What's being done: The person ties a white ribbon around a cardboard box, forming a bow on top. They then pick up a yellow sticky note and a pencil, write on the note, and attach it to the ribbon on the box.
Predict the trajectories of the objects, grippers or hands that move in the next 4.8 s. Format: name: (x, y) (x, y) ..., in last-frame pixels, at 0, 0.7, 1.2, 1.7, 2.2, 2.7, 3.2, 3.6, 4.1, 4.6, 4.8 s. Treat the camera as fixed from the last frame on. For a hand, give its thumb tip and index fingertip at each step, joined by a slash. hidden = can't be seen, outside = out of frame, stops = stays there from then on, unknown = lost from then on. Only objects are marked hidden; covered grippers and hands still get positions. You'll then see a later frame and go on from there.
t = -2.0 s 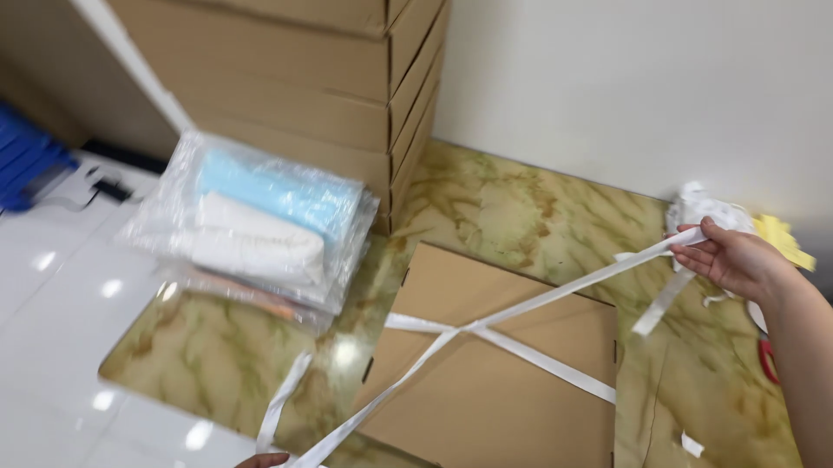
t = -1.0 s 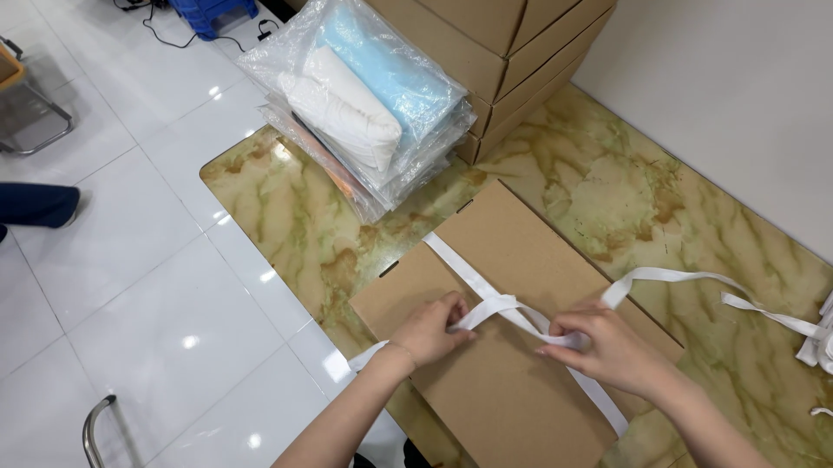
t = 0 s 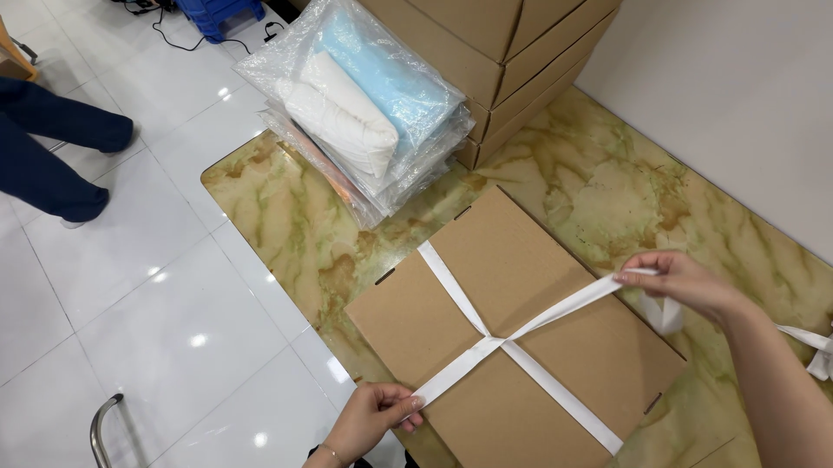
flat brown cardboard box: (514, 338) (510, 331) (506, 346) (535, 317) (531, 350) (495, 351) stops
long white ribbon: (498, 342) (504, 334) (497, 358) (549, 352) (528, 324) (491, 347) (494, 348) (480, 348) (467, 361) (411, 280) (418, 304)
left hand: (422, 400)/(422, 413) (418, 419)/(413, 422) (398, 425)/(402, 413) (386, 321)/(404, 313) (388, 263)/(417, 259) (323, 292)/(342, 287) (309, 273)/(313, 273) (309, 289)/(311, 267) (367, 295)/(377, 267) (415, 258)/(436, 243) (444, 258)/(472, 252)
right hand: (614, 279)/(617, 287) (586, 278)/(573, 272) (589, 312)/(578, 300) (694, 331)/(687, 302) (678, 391)/(681, 402) (632, 441)/(635, 441) (709, 467)/outside (422, 371)/(431, 339) (394, 307)/(405, 293) (402, 272)/(408, 275) (403, 293)/(396, 294)

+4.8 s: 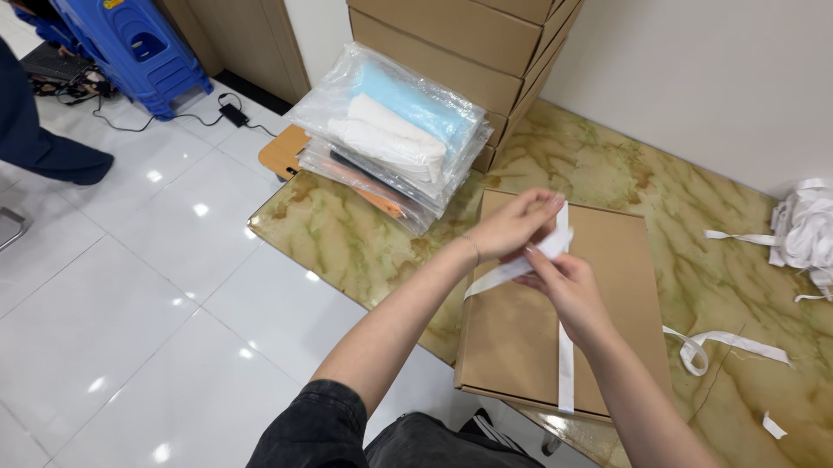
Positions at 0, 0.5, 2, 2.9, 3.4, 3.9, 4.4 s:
long white ribbon: (540, 255) (569, 313) (568, 300) (567, 304) (567, 305) (550, 305) (536, 309)
left hand: (567, 206)/(566, 208) (491, 298)/(490, 295) (549, 290)/(519, 283) (552, 298)/(539, 303) (561, 305)/(557, 277) (626, 351)/(613, 306) (630, 352)/(617, 308)
right hand: (525, 249)/(515, 255) (690, 320)/(672, 312) (568, 306)/(569, 312) (635, 313)/(631, 310) (743, 348)/(743, 354) (766, 323)/(757, 321) (709, 354)/(709, 364)

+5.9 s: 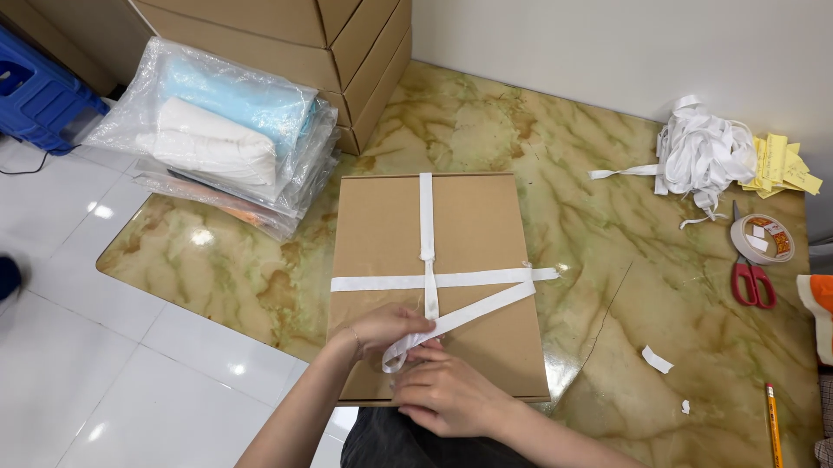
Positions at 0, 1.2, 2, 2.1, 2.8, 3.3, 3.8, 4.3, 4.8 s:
left hand: (435, 324)/(439, 340) (433, 321)/(430, 329) (384, 302)/(379, 303) (363, 299)/(358, 299) (326, 296)/(322, 301) (306, 286)/(311, 293) (302, 293)/(318, 309) (349, 296)/(343, 304) (326, 293)/(327, 303)
right hand: (404, 400)/(400, 400) (500, 308)/(498, 305) (455, 304)/(457, 301) (467, 296)/(469, 293) (548, 273)/(545, 287) (535, 262)/(541, 267) (539, 274)/(547, 280) (536, 272)/(545, 277) (532, 272)/(543, 270)

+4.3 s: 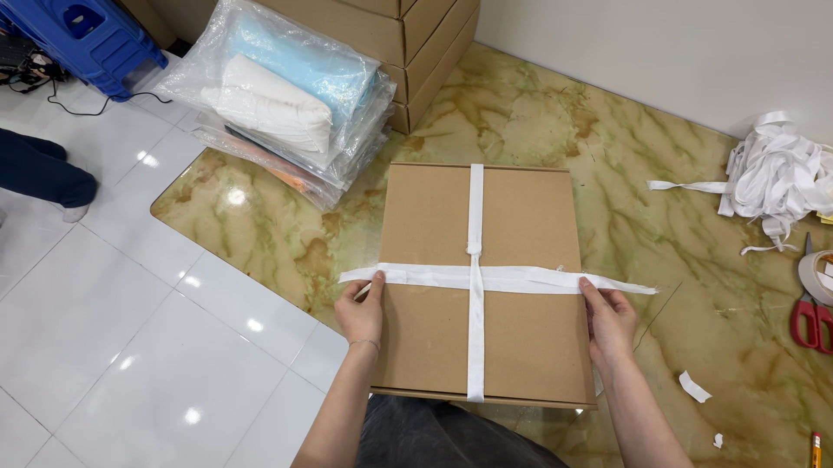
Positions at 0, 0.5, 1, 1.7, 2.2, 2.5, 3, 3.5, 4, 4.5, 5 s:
long white ribbon: (475, 277) (473, 274) (474, 278) (476, 275) (492, 262) (489, 265) (480, 268) (476, 267) (479, 277) stops
left hand: (384, 276)/(376, 282) (361, 269)/(361, 279) (361, 270)/(369, 282) (382, 229)/(387, 224) (515, 234)/(501, 230) (511, 241)/(499, 234) (485, 250)/(500, 247) (384, 253)/(390, 249) (342, 273)/(349, 273) (365, 290)/(358, 257) (470, 279)/(457, 272)
right hand: (578, 279)/(586, 285) (575, 279)/(585, 278) (577, 279)/(586, 285) (613, 252)/(611, 251) (513, 224)/(508, 221) (509, 231)/(501, 232) (505, 253)/(494, 251) (590, 263)/(585, 260) (615, 280)/(610, 281) (600, 276)/(616, 249) (490, 257)/(491, 254)

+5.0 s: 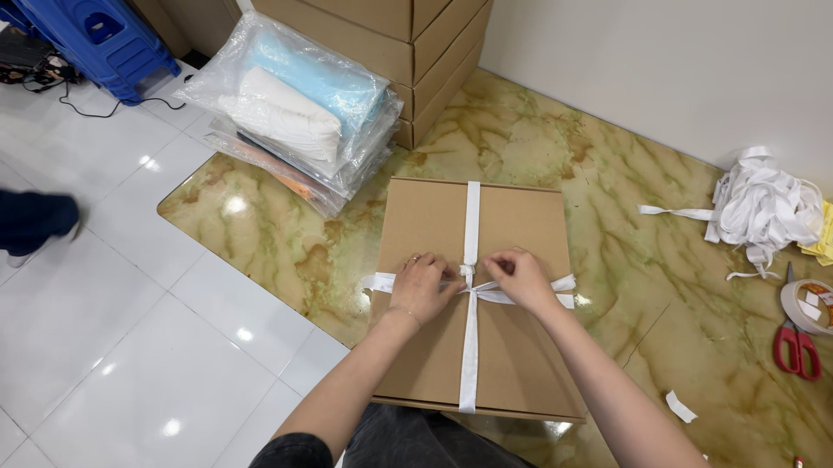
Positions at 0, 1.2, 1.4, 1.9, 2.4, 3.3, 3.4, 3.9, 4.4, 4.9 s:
left hand: (463, 288)/(451, 280) (467, 274)/(457, 279) (466, 274)/(456, 278) (468, 276)/(452, 264) (471, 279)/(464, 261) (443, 296)/(431, 296) (450, 296)/(443, 300) (471, 261)/(473, 258) stops
right hand: (483, 267)/(484, 264) (474, 257)/(477, 261) (471, 261)/(475, 263) (469, 266)/(480, 262) (476, 261)/(491, 258) (497, 288)/(495, 287) (498, 294)/(497, 297) (485, 261)/(483, 257) (478, 268)/(477, 251) (472, 270)/(476, 253)

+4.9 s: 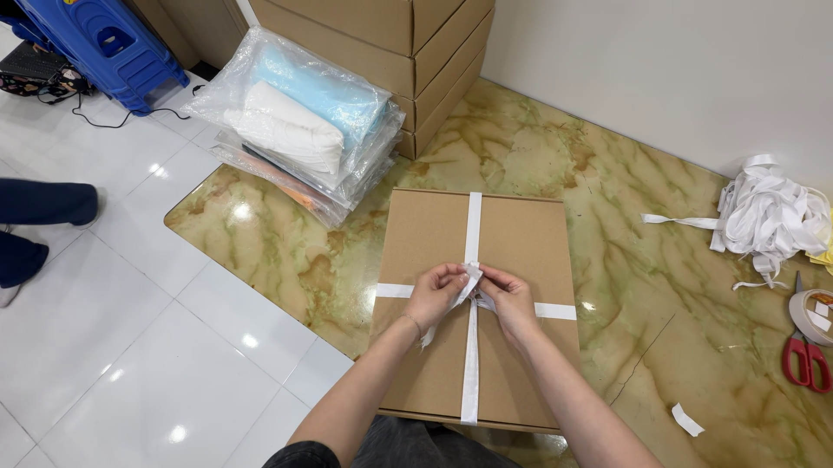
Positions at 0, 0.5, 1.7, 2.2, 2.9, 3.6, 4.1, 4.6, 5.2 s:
left hand: (471, 278)/(470, 270) (469, 283)/(460, 276) (466, 288)/(466, 281) (465, 301)/(462, 282) (448, 291)/(445, 293) (457, 302)/(443, 286) (453, 311)/(444, 312) (446, 314)/(439, 313) (357, 341)/(350, 333)
right hand: (473, 280)/(477, 263) (469, 281)/(471, 269) (479, 293)/(480, 290) (477, 290)/(479, 284) (497, 290)/(504, 293) (502, 321)/(521, 292) (525, 290)/(526, 285) (504, 332)/(504, 330) (574, 346)/(588, 327)

